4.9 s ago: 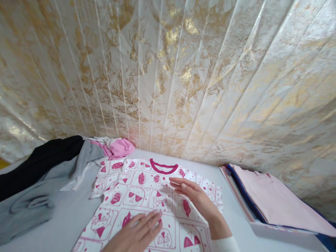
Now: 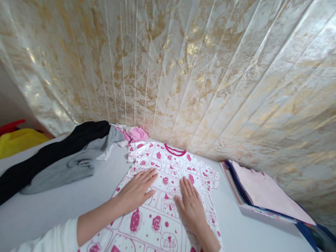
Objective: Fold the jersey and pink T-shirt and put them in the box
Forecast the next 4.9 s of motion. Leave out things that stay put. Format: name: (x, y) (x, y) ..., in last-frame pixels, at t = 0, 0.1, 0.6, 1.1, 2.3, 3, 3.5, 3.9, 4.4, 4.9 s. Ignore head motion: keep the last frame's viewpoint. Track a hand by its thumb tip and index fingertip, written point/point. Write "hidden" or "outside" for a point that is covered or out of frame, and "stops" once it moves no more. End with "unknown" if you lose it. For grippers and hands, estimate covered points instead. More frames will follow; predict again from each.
white T-shirt with pink print: (164, 195) (164, 195) (164, 195) (164, 195) (164, 195) (163, 187) (165, 185) (162, 189) stops
left hand: (155, 191)/(159, 176) (156, 188)/(160, 174) (139, 211)/(147, 190) (134, 214)/(142, 193) (164, 231)/(173, 204) (212, 233)/(214, 220) (210, 227)/(215, 220) (180, 201)/(182, 183) (148, 172)/(147, 160) (163, 173)/(165, 162)
right hand: (175, 197)/(180, 181) (183, 191)/(187, 177) (167, 230)/(172, 204) (160, 238)/(168, 210) (213, 183)/(212, 190) (208, 176)/(210, 179) (207, 175)/(210, 179) (202, 172)/(205, 166) (178, 181)/(186, 171) (170, 176)/(174, 166)

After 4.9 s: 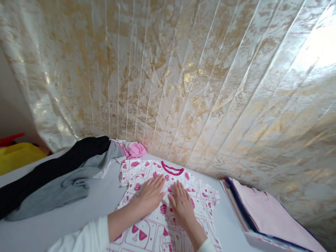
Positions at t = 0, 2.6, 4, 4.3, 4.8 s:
white T-shirt with pink print: (162, 213) (141, 189) (168, 220) (168, 214) (167, 214)
left hand: (162, 192)/(165, 180) (140, 167)/(140, 166) (156, 207)/(159, 189) (165, 181)/(165, 171) (166, 182)/(166, 171)
right hand: (170, 195)/(174, 184) (185, 134)/(176, 134) unknown

